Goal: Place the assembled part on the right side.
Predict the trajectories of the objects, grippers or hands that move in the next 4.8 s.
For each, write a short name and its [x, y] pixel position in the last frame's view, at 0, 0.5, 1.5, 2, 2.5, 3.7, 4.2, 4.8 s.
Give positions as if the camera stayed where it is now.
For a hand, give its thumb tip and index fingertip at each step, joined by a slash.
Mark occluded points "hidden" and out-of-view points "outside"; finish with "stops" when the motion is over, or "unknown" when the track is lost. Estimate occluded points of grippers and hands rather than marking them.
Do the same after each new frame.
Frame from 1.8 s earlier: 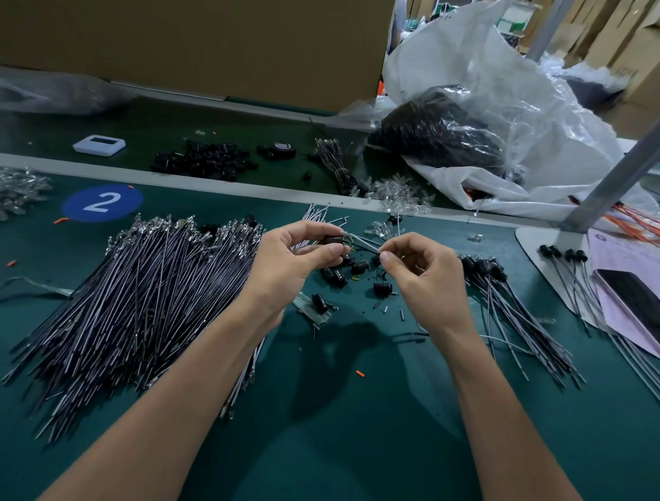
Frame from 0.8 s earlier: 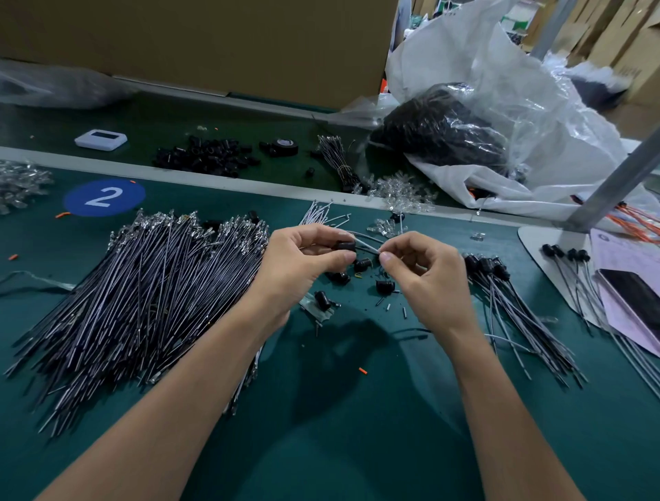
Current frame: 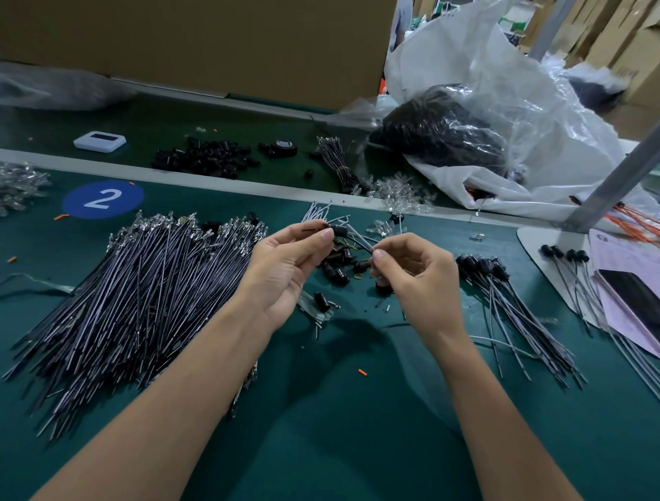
black plastic socket: [338, 231] [333, 229] [347, 240] [349, 241] [353, 244] [347, 245] stops
long grey wire: [480, 339] [480, 340] [488, 362] [489, 368] [488, 368] [377, 240] stops
short black wire: [365, 247] [361, 250] [363, 250] [365, 251] hidden [385, 275] stops
left hand: [328, 239]/[327, 226] [323, 229]/[322, 221] [337, 238]/[337, 231] [338, 239]/[341, 232] [343, 242]/[343, 235] [338, 242]/[337, 238] stops
right hand: [376, 253]/[373, 254] [373, 257]/[371, 257] [369, 250]/[367, 251] [370, 253]/[369, 254] [370, 249]/[371, 251] [385, 246]/[383, 241] [393, 239]/[386, 236] [384, 242]/[378, 243]

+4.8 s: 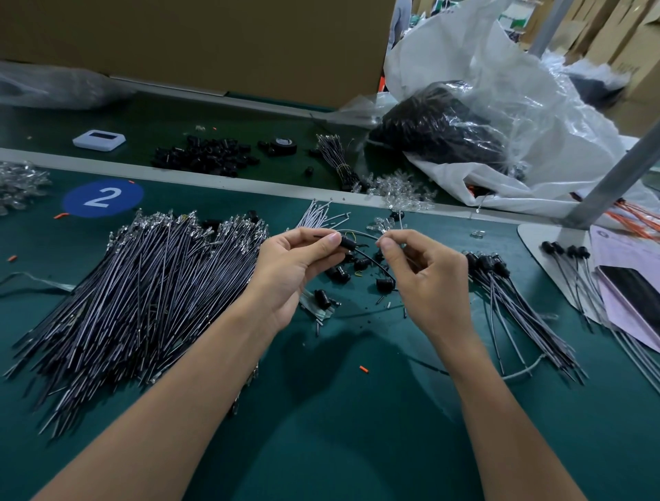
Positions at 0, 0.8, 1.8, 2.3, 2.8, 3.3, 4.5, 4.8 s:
black plastic socket: [348, 244] [346, 240] [358, 245] [354, 240] [359, 247] [363, 252] stops
long grey wire: [375, 238] [376, 238] [493, 376] [490, 366] [492, 368] [491, 364] [490, 359] [489, 357]
left hand: [338, 239]/[337, 237] [334, 237]/[334, 235] [349, 242]/[350, 237] [343, 239]/[345, 234] [349, 245]/[350, 236] [356, 250]/[355, 244] [352, 258]/[359, 233] [358, 245]/[360, 242]
right hand: [385, 239]/[379, 240] [380, 251]/[379, 248] [373, 246]/[375, 250] [369, 252]/[365, 241] [372, 252]/[377, 235] [367, 254]/[366, 242] [376, 253]/[372, 244] [361, 254]/[363, 245]

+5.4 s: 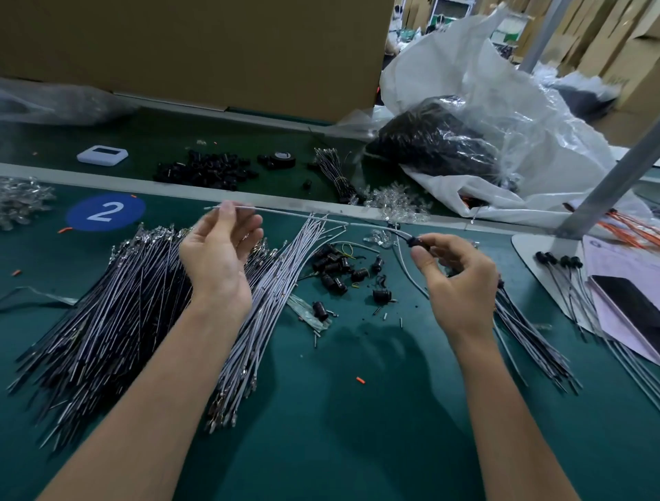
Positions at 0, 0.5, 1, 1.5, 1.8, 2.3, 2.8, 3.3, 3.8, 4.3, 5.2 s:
black plastic socket: [417, 244] [492, 217] [364, 251] [346, 239] [354, 249] [347, 256] [352, 251] [353, 253] [350, 254] [349, 255] [360, 246]
long grey wire: [315, 218] [408, 200] [365, 389] [353, 374] [357, 372] [357, 372] [360, 372] [359, 372] [357, 372] [360, 378] [362, 373]
short black wire: [376, 226] [413, 198] [398, 327] [354, 264] [361, 274] [374, 291] [386, 310] hidden hidden hidden hidden
left hand: [228, 206]/[236, 206] [186, 203]/[214, 198] [355, 248]/[358, 244] [352, 252]/[347, 238] [358, 255]/[358, 234] [332, 233]/[340, 231] [344, 238]/[344, 238] [344, 241]/[352, 235] [345, 243]/[349, 236] [346, 243]/[353, 237] [366, 268]/[369, 228]
right hand: [413, 247]/[416, 240] [490, 220]/[476, 214] [364, 264]/[364, 249] [351, 272]/[351, 268] [354, 270]/[351, 273] [350, 272]/[347, 272] [358, 269]/[352, 266] [356, 268]/[352, 264] [355, 268]/[349, 264] [349, 270]/[349, 268] [357, 263]/[355, 272]

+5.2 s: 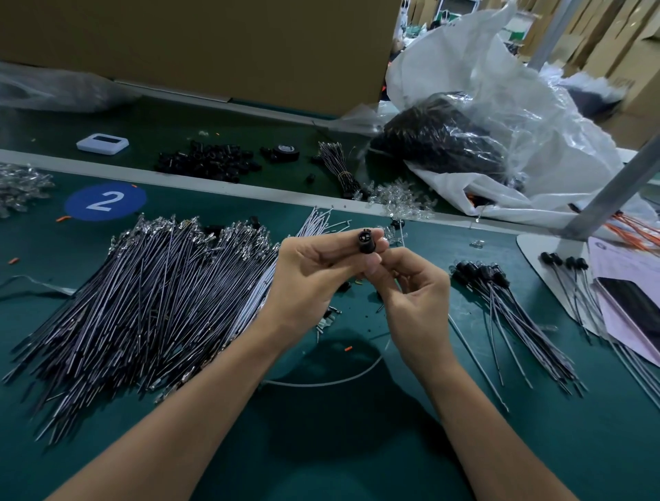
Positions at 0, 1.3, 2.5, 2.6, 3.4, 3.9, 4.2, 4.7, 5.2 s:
long grey wire: [366, 371] [367, 366] [368, 361] [368, 361] [382, 372] [384, 376] [386, 382] [388, 382] [376, 385]
left hand: [372, 264]/[376, 223] [382, 269]/[384, 245] [378, 258]/[383, 233] [379, 258]/[382, 232] [375, 252]/[374, 232] [377, 256]/[378, 238] [381, 260]/[381, 240] [367, 248]/[368, 232] [370, 248]/[368, 226]
right hand: [363, 259]/[361, 268] [369, 260]/[361, 265] [369, 258]/[369, 251] [367, 260]/[364, 253] [362, 257]/[362, 251] [362, 257]/[354, 257] [364, 258]/[361, 258] stops

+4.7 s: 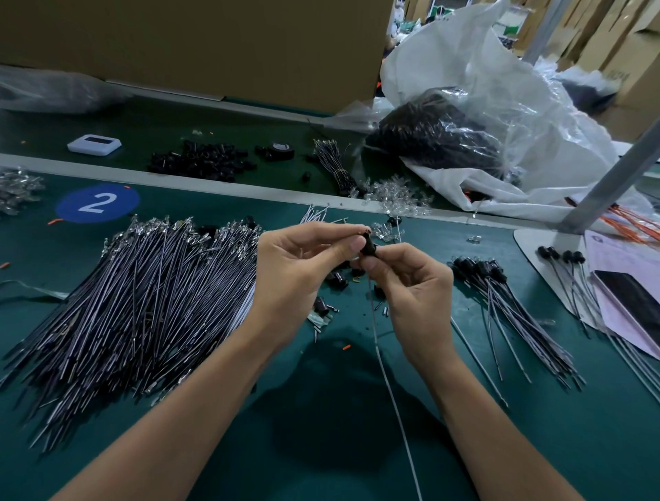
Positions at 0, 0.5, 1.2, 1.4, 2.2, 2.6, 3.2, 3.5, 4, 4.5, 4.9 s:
black plastic socket: [368, 246] [368, 251] [364, 245] [361, 243] [356, 248] [357, 249] [355, 249] [367, 246] [367, 242] [357, 242] [321, 224]
long grey wire: [387, 380] [374, 384] [374, 383] [379, 383] [377, 382] [380, 382] [380, 383] [377, 384] [378, 383] [371, 384] [327, 384]
left hand: [363, 246]/[364, 230] [366, 246]/[364, 224] [359, 241]/[362, 218] [357, 239]/[363, 222] [352, 232]/[354, 224] [355, 233]/[355, 226] [354, 235]/[356, 228] [376, 262]/[371, 223] [373, 264]/[376, 233] [368, 262]/[368, 238] [333, 237]/[329, 229]
right hand: [359, 260]/[365, 256] [356, 263]/[361, 253] [363, 259]/[358, 256] [353, 264]/[351, 260] [354, 263]/[351, 263] [352, 265]/[351, 263] [350, 265]/[347, 258] [359, 261]/[354, 258] [358, 264]/[354, 263] [346, 278]/[344, 279] [373, 243]/[363, 242]

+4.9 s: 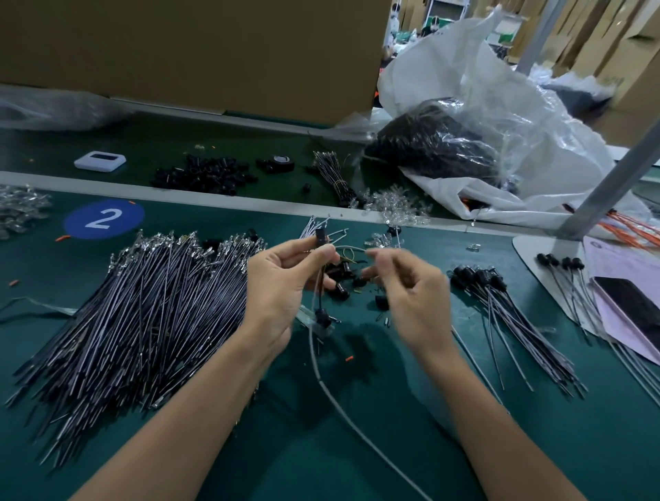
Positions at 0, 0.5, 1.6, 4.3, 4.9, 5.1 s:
black plastic socket: [322, 238] [335, 250] [349, 258] [596, 227] hidden hidden
long grey wire: [330, 396] [312, 403] [312, 404] outside [594, 349] [630, 435]
short black wire: [318, 294] [313, 331] [305, 345] hidden hidden hidden
left hand: [334, 251]/[329, 242] [335, 260]/[337, 251] [350, 269]/[353, 247] [308, 220]/[333, 236] [303, 218]/[331, 236] [302, 218]/[329, 234]
right hand: [373, 255]/[363, 254] [388, 241]/[378, 242] [367, 254]/[360, 245] [581, 205]/[587, 215] [513, 246]/[511, 247] [491, 241]/[493, 238]

